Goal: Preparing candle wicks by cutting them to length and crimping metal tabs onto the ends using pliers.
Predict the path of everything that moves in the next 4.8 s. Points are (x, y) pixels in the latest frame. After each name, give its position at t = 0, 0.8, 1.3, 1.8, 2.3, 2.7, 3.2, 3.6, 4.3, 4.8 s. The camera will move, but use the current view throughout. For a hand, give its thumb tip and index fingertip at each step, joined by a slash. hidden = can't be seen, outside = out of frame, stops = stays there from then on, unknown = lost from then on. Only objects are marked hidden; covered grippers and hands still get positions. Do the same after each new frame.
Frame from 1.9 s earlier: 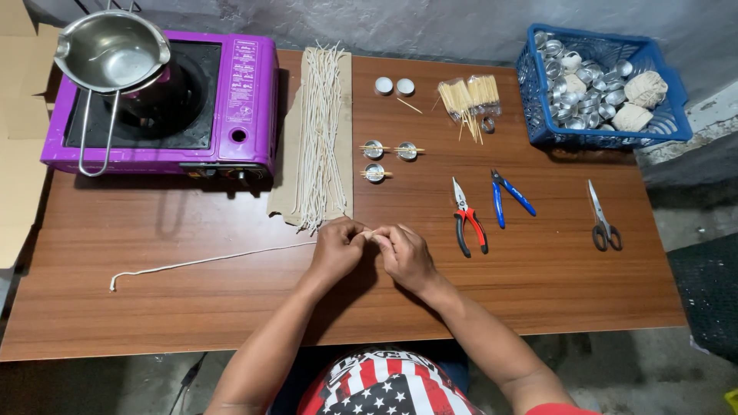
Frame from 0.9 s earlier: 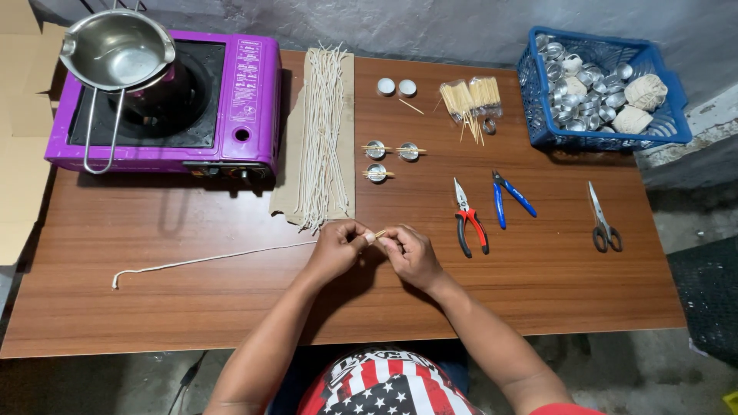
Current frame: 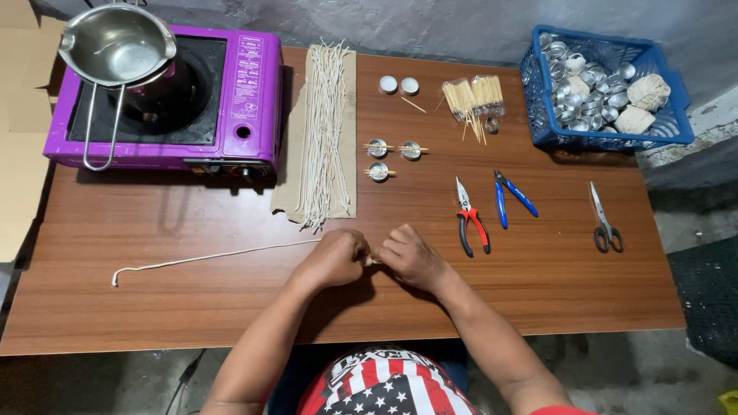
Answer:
bound pair of toothpicks: (371, 261) (374, 235) (376, 231) (375, 232) (379, 246) (380, 261) (377, 249) (377, 235) stops
left hand: (361, 264)/(360, 263) (368, 237)/(370, 235) (373, 231)/(375, 233) (374, 233)/(374, 233) (377, 252)/(377, 249) (372, 267)/(373, 266) (373, 251)/(371, 251) (371, 234)/(375, 235) (378, 232)/(380, 230) (380, 236)/(384, 235)
right hand: (374, 260)/(383, 258) (386, 237)/(382, 237) (383, 235)/(383, 234) (383, 235)/(383, 235) (386, 243)/(385, 247) (383, 258)/(384, 254) (386, 246)/(392, 249) (386, 237)/(385, 237) (385, 235)/(386, 234) (389, 231)/(385, 233)

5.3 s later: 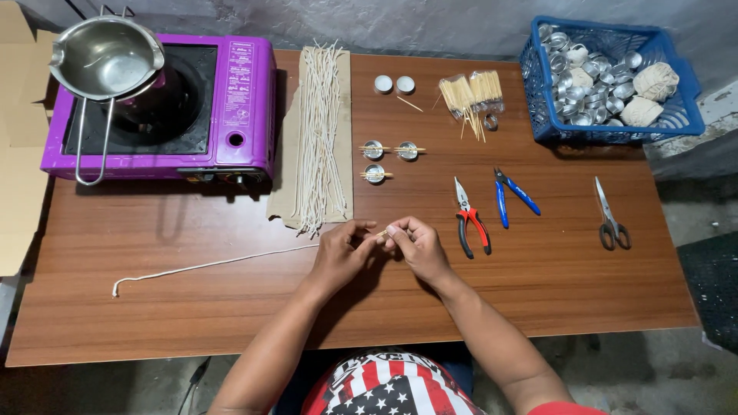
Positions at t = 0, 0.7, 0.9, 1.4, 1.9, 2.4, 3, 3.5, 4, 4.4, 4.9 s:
bound pair of toothpicks: (379, 235) (382, 229) (383, 228) (380, 238) (378, 234) (375, 228) (380, 226) (374, 222) (362, 214) stops
blue-handled flush cutters: (510, 194) (510, 194) (510, 194) (510, 194) (510, 194) (510, 194) (508, 187) (519, 195) (387, 257) (383, 254) (382, 252)
left hand: (377, 239)/(376, 225) (379, 238)/(380, 235) (377, 237)/(378, 232) (377, 242)/(378, 240) (375, 235)/(377, 238) (373, 228)/(376, 230) (378, 227)/(375, 223) (373, 222)/(372, 218) (361, 216)/(365, 214) stops
right hand: (390, 228)/(387, 231) (390, 226)/(387, 228) (390, 227)/(387, 229) (385, 234)/(381, 238) (384, 232)/(379, 231) (386, 236)/(383, 229) (493, 199)/(524, 184) (529, 200)/(521, 179) (400, 255)/(377, 246) (393, 251)/(375, 244) (391, 250)/(374, 245)

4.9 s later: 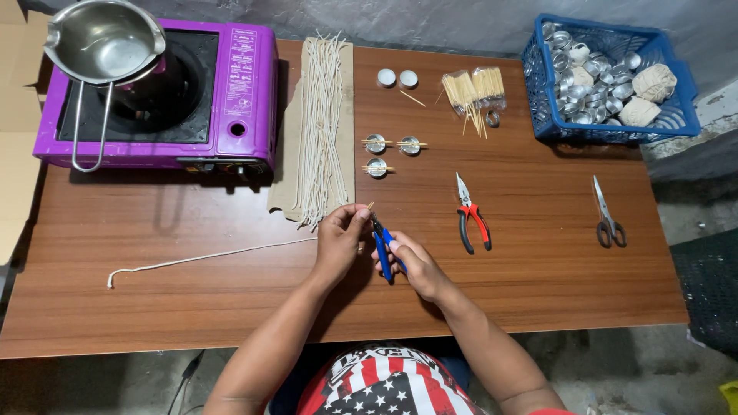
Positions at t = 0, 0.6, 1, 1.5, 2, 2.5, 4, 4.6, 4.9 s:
bound pair of toothpicks: (368, 209) (369, 209) (372, 212) (371, 210) (375, 216) (386, 223) (394, 232) stops
blue-handled flush cutters: (385, 246) (387, 245) (389, 249) (399, 249) (497, 187) (512, 181) (520, 188) stops
left hand: (365, 210)/(367, 208) (368, 211)/(370, 209) (373, 215)/(374, 211) (371, 212)/(374, 209) (376, 217)/(377, 213) (387, 223)/(388, 221) (387, 233)/(387, 232) (382, 238)/(386, 228) (386, 240)/(388, 231)
right hand: (394, 244)/(375, 239) (392, 243)/(376, 240) (392, 247)/(378, 246) (405, 245)/(383, 241) (492, 194)/(500, 179) (500, 189)/(525, 175) (404, 241)/(402, 236) (400, 234)/(396, 234) (399, 233)/(395, 233)

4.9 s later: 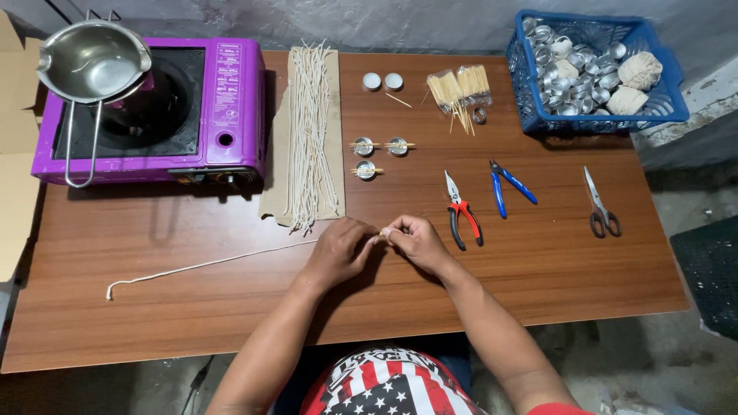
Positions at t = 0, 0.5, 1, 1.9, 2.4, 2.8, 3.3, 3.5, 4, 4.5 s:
bound pair of toothpicks: (382, 233) (383, 236) (384, 237) (381, 232) (381, 236) (377, 229) (367, 221) stops
red and black needle-nose pliers: (459, 209) (459, 209) (459, 209) (459, 209) (459, 209) (459, 209) (463, 204) (471, 201) (394, 258) (393, 255)
left hand: (375, 241)/(376, 232) (378, 242)/(374, 238) (381, 242)/(378, 235) (376, 236)/(375, 235) (381, 239)/(381, 239) (374, 234)/(375, 234) (365, 221)/(366, 225) (360, 218)/(360, 225) (359, 216)/(357, 224) (364, 219)/(363, 227)
right hand: (390, 235)/(386, 235) (386, 237)/(384, 240) (389, 238)/(386, 238) (389, 239)/(385, 235) (391, 242)/(388, 236) (401, 231)/(399, 222) (452, 211)/(473, 199) (465, 206)/(481, 202) (397, 261)/(411, 275) (395, 269)/(402, 281)

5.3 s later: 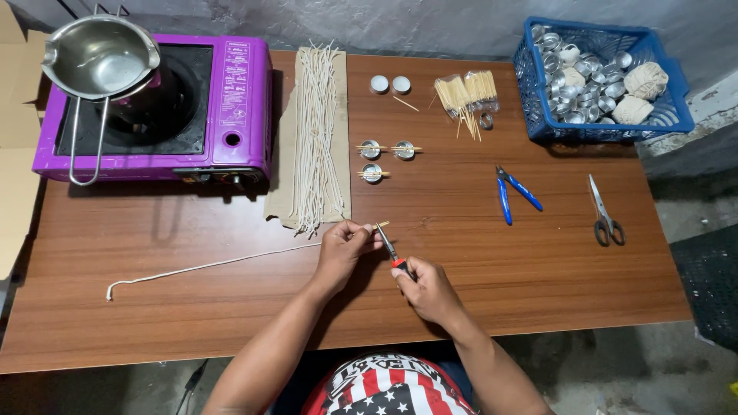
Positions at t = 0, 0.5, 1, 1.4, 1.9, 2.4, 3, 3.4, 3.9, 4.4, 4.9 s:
red and black needle-nose pliers: (399, 263) (398, 263) (397, 263) (394, 262) (396, 263) (397, 265) (397, 265) (393, 263) (396, 265) (463, 223) (481, 200)
right hand: (398, 279)/(408, 288) (397, 280)/(400, 290) (392, 270)/(392, 281) (393, 268)/(392, 280) (395, 271)/(395, 283) (396, 275)/(396, 287) (396, 275)/(399, 289) (392, 269)/(394, 282) (397, 272)/(399, 284) (458, 240)/(469, 243) (466, 214)/(486, 214)

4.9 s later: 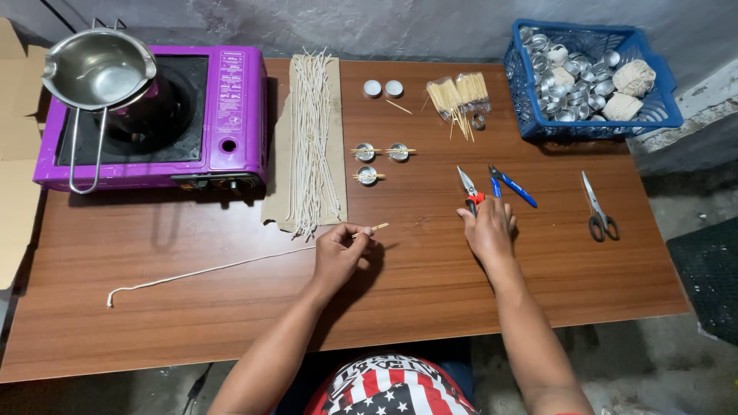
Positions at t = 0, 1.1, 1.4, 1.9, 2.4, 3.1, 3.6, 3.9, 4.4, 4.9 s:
bound pair of toothpicks: (372, 229) (378, 236) (376, 243) (378, 246) (377, 248) (386, 237) (390, 231) (390, 232) (386, 215) (384, 224)
left hand: (372, 232)/(371, 232) (373, 238)/(372, 236) (372, 248)/(376, 241) (380, 249)/(381, 245) (381, 253)/(380, 250) (337, 249)/(339, 245) (348, 259)/(347, 257) (352, 248)/(350, 244) (360, 218)/(354, 205) (361, 224)/(355, 212)
right hand: (461, 213)/(480, 213) (391, 238)/(390, 234) (390, 245)/(386, 242) (389, 249)/(384, 243) (386, 253)/(383, 247) (396, 239)/(394, 237) (398, 235)/(397, 232) (398, 235)/(396, 232) (397, 217)/(395, 216) (394, 224)/(393, 225)

